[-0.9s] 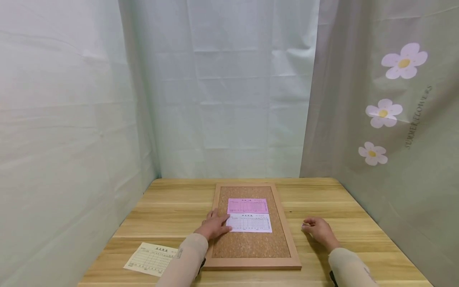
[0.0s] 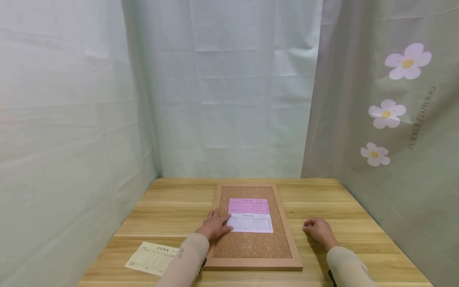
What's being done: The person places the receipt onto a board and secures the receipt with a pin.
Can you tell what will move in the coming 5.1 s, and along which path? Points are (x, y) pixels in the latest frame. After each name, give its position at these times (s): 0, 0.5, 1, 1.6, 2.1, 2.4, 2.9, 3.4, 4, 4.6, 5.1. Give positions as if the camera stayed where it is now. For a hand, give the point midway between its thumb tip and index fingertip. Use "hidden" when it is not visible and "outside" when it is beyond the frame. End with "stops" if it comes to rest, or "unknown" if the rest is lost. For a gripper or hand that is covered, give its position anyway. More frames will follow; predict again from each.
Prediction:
small purple push pin: hidden hidden hidden hidden hidden hidden hidden (299, 218) (291, 213) (284, 211) (280, 209)
right hand: (297, 228) (297, 228) (297, 228) (297, 228) (297, 228) (297, 228) (297, 227) (293, 221) (284, 215) (278, 213) (273, 211)

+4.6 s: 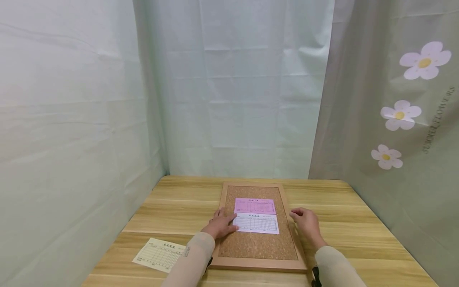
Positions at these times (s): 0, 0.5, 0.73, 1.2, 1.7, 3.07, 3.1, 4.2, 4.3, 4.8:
small purple push pin: (290, 212) (286, 210) (283, 209) (280, 208) (275, 208) (261, 207) (261, 207) (255, 207) stops
right hand: (284, 214) (279, 212) (277, 211) (273, 211) (267, 210) (254, 208) (254, 208) (248, 209) stops

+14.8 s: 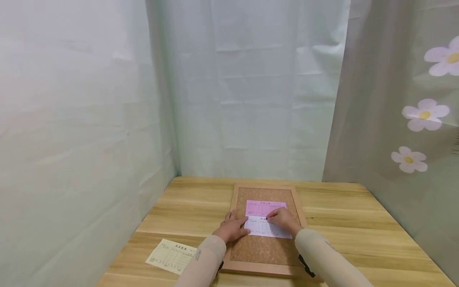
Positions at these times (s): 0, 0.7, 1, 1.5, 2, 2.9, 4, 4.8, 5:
right hand: (261, 221) (260, 220) (260, 221) (261, 221) (265, 220) (280, 221) (291, 225) (290, 232) (289, 231)

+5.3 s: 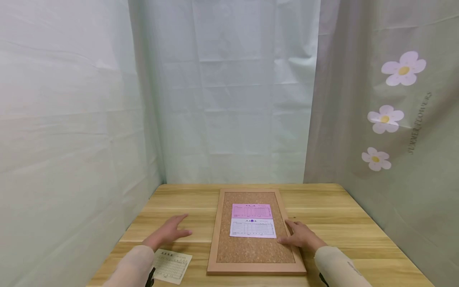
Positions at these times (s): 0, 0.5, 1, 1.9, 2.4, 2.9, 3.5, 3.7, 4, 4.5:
left hand: (182, 224) (169, 225) (157, 229) (142, 238) (139, 244) (139, 248) stops

